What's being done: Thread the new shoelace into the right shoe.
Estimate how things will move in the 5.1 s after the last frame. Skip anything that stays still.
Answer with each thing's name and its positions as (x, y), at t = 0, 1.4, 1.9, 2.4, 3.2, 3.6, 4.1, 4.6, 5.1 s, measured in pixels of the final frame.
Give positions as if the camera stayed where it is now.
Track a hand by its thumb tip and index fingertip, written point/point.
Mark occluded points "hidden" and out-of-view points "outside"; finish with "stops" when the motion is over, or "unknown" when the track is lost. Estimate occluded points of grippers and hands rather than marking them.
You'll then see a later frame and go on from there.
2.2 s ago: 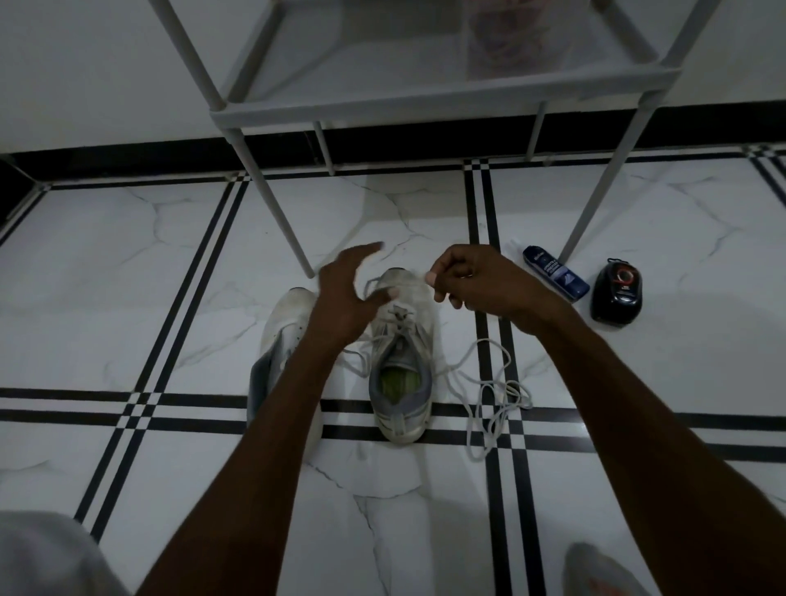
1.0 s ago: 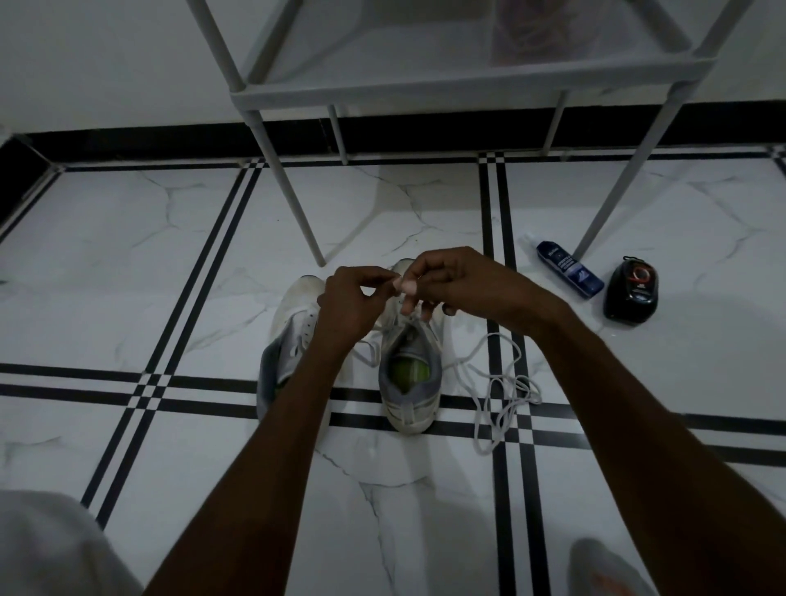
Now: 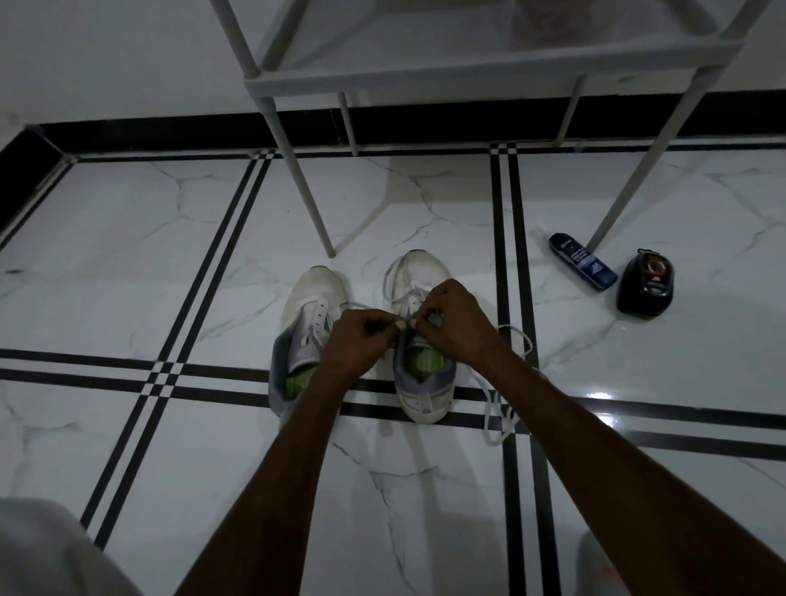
white shoelace: (408, 304) (412, 309) (407, 313) (409, 317) (379, 279) (382, 250) (379, 282) (419, 288) (438, 295)
white sneaker with green insole: (422, 339) (431, 336) (436, 332) stops
left hand: (402, 322)/(403, 323) (378, 322)/(386, 315) (374, 321)/(376, 314) (399, 338)/(390, 319) (318, 244)/(325, 274) (344, 257)/(346, 291) (343, 265)/(342, 283) (393, 249)/(382, 262) (434, 297)/(437, 298)
right hand: (418, 326)/(420, 325) (422, 327)/(426, 331) (429, 322)/(433, 330) (429, 320)/(433, 324) (402, 261)/(412, 243) (411, 258)/(406, 248) (387, 274)/(382, 283) (439, 289)/(445, 281) (449, 312)/(456, 327)

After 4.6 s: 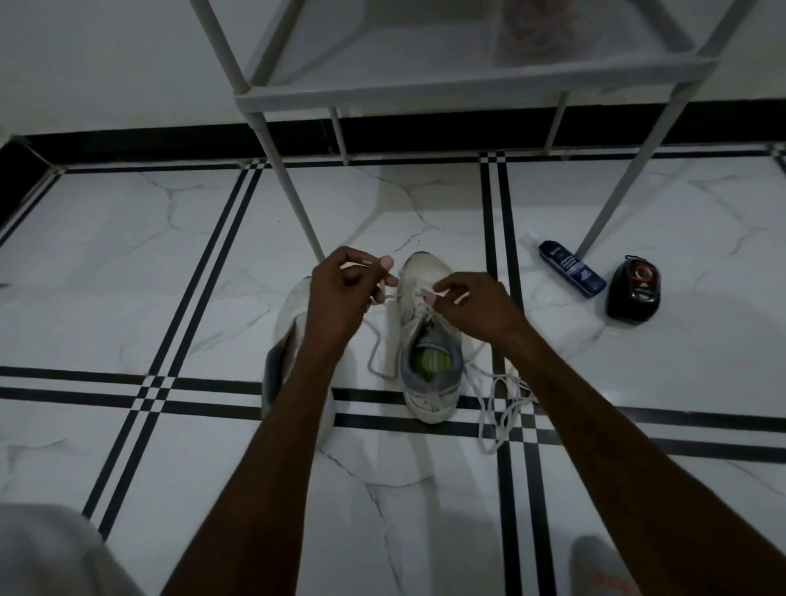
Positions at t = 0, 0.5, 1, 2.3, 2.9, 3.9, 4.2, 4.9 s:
white shoelace: (411, 299) (431, 305) stops
left hand: (385, 261)/(373, 274) (426, 307)/(429, 308) (436, 323)/(431, 320) (442, 330)/(439, 352) (437, 327)/(434, 353) (409, 312)/(402, 326) (400, 310)/(390, 318) (409, 307)/(409, 321)
right hand: (431, 299)/(436, 290) (441, 321)/(449, 336) (451, 325)/(450, 327) (452, 323)/(451, 312) (464, 309)/(456, 312) (444, 309)/(447, 317) (440, 325)/(445, 323) (449, 280)/(446, 278)

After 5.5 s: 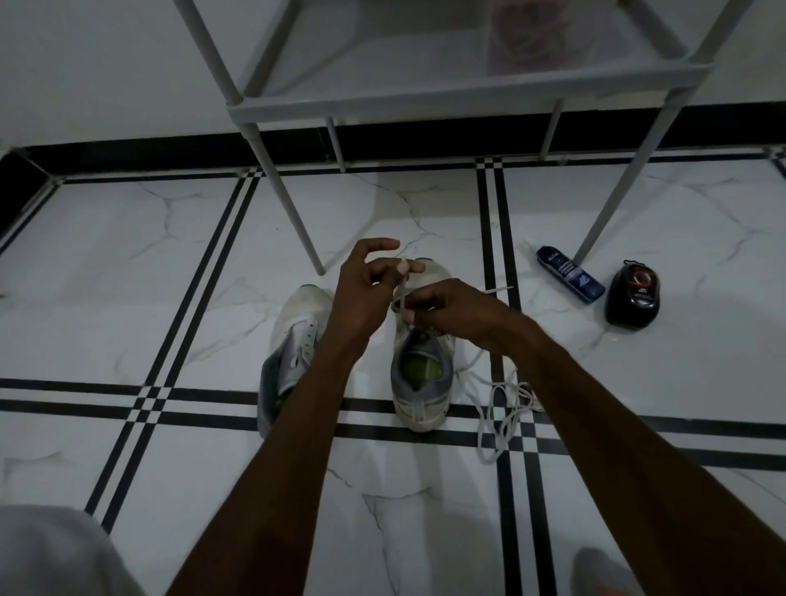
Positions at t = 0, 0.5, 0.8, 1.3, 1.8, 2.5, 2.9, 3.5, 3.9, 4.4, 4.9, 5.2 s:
white shoelace: (404, 299) (423, 309) (419, 305) (410, 299) (412, 316) (428, 312) (428, 316) (430, 296) (438, 264) (434, 205) (422, 192) (422, 197)
left hand: (403, 263)/(395, 249) (404, 285)/(407, 281) (408, 303)/(417, 301) (385, 267)/(387, 285) (374, 280)/(377, 302) (390, 311)/(400, 323) (404, 315)/(407, 327) (379, 245)/(400, 255) (398, 137)/(420, 159) (403, 31)/(420, 30) outside outside
right hand: (404, 315)/(395, 310) (434, 317)/(432, 309) (427, 298)/(425, 295) (426, 298)/(429, 295) (421, 297)/(425, 295) (451, 321)/(457, 317) (450, 322)/(451, 324) (456, 230)/(436, 241) (468, 128)/(444, 147) (458, 4)/(435, 29) outside outside

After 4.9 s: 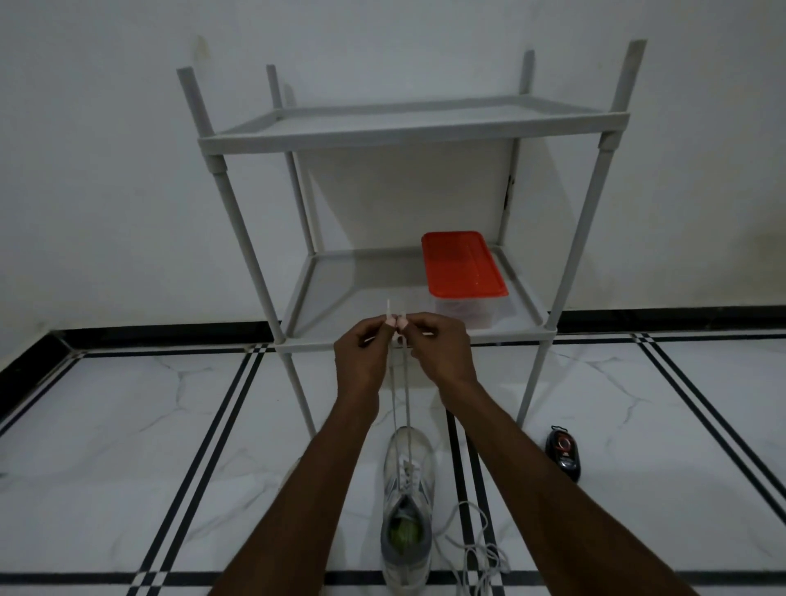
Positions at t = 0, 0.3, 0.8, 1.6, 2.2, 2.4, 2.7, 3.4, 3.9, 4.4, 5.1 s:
white shoelace: (405, 424) (405, 427) (406, 470) (409, 480) (409, 483) (410, 480) (405, 478) (407, 473) (406, 480) (406, 483) (412, 491)
left hand: (392, 321)/(395, 315) (391, 324)/(391, 315) (380, 359)/(380, 357) (390, 498)/(388, 500) (384, 480)/(387, 498) (382, 450)/(397, 468) (392, 461)/(402, 455) (410, 482)/(396, 454) (395, 476)/(388, 460) (396, 473)/(397, 472) (367, 489)/(364, 485)
right hand: (403, 318)/(396, 318) (400, 320)/(396, 315) (424, 360)/(424, 361) (417, 506)/(425, 511) (431, 471)/(432, 490) (432, 438)/(421, 452) (423, 470)/(414, 448) (403, 464)/(407, 468) (416, 478)/(413, 474) (414, 473)/(422, 469) (459, 495)/(463, 489)

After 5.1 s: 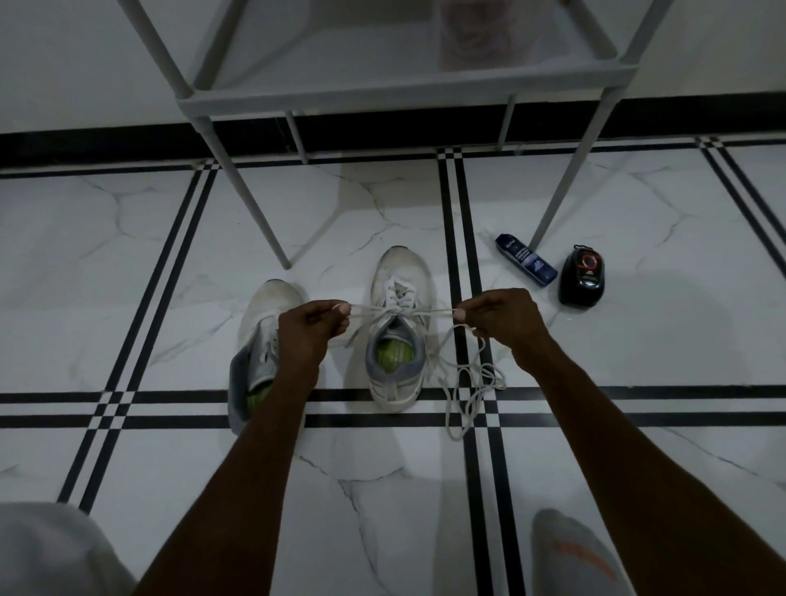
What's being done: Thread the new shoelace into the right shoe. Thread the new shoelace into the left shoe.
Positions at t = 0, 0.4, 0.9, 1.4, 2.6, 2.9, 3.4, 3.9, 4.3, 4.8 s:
white shoelace: (470, 382) (470, 382) (470, 382) (470, 382) (470, 376) (486, 356) (510, 286) (436, 316) (414, 304) (420, 315)
left hand: (344, 309)/(342, 306) (341, 318)/(337, 315) (338, 316)/(336, 318) (386, 314)/(385, 312) (391, 308)/(388, 310) (430, 294)/(414, 263) (381, 236)/(391, 261) (305, 237)/(310, 266) (287, 272)/(295, 300) (261, 278)/(273, 301)
right hand: (456, 313)/(461, 307) (461, 320)/(465, 318) (465, 325)/(467, 321) (404, 333)/(418, 325) (470, 352)/(463, 338) (483, 315)/(483, 295) (514, 277)/(506, 263) (415, 266)/(413, 270) (329, 286)/(325, 291) (303, 301)/(294, 295)

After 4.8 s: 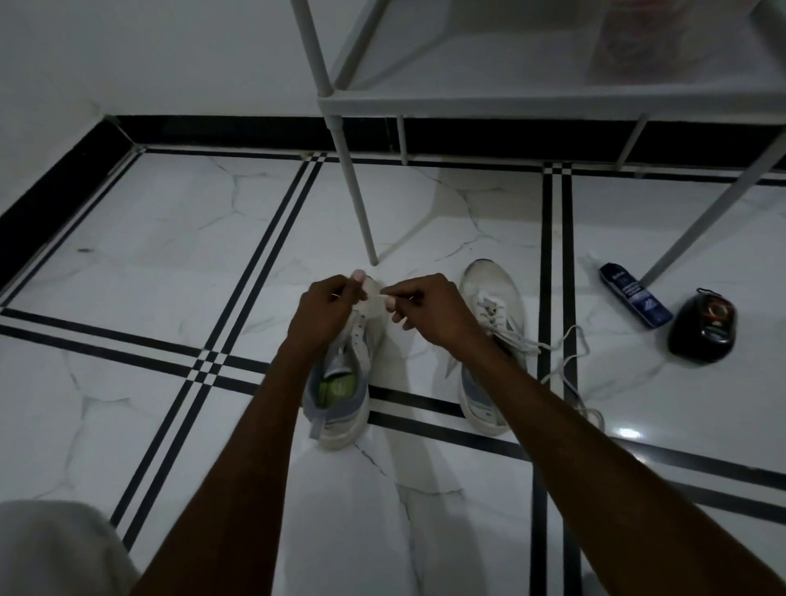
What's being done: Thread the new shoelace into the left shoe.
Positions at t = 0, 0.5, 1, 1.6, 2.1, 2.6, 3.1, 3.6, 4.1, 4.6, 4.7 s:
white shoelace: (553, 350) (557, 359) (563, 362) (559, 367) (561, 369) (550, 367) (367, 346) (348, 350) (358, 347) (366, 346) (364, 343)
white sneaker with green insole: (343, 362) (379, 375) (422, 377) (422, 378) (420, 383) (413, 387) (408, 387) (407, 389) (404, 392) (395, 391) (394, 391)
left hand: (359, 273)/(364, 296) (376, 333)/(372, 328) (400, 335)/(401, 331) (400, 334)/(402, 332) (380, 335)/(382, 335) (385, 341)/(379, 335) (348, 334)/(331, 310) (294, 353)/(290, 340) (325, 345)/(326, 339) (365, 335)/(361, 347) (362, 332)/(357, 344)
right hand: (393, 302)/(384, 294) (399, 313)/(397, 312) (422, 334)/(417, 334) (417, 327)/(416, 331) (420, 350)/(410, 343) (408, 346)/(401, 344) (406, 346)/(399, 349) (407, 355)/(396, 349) (393, 363)/(392, 348) stops

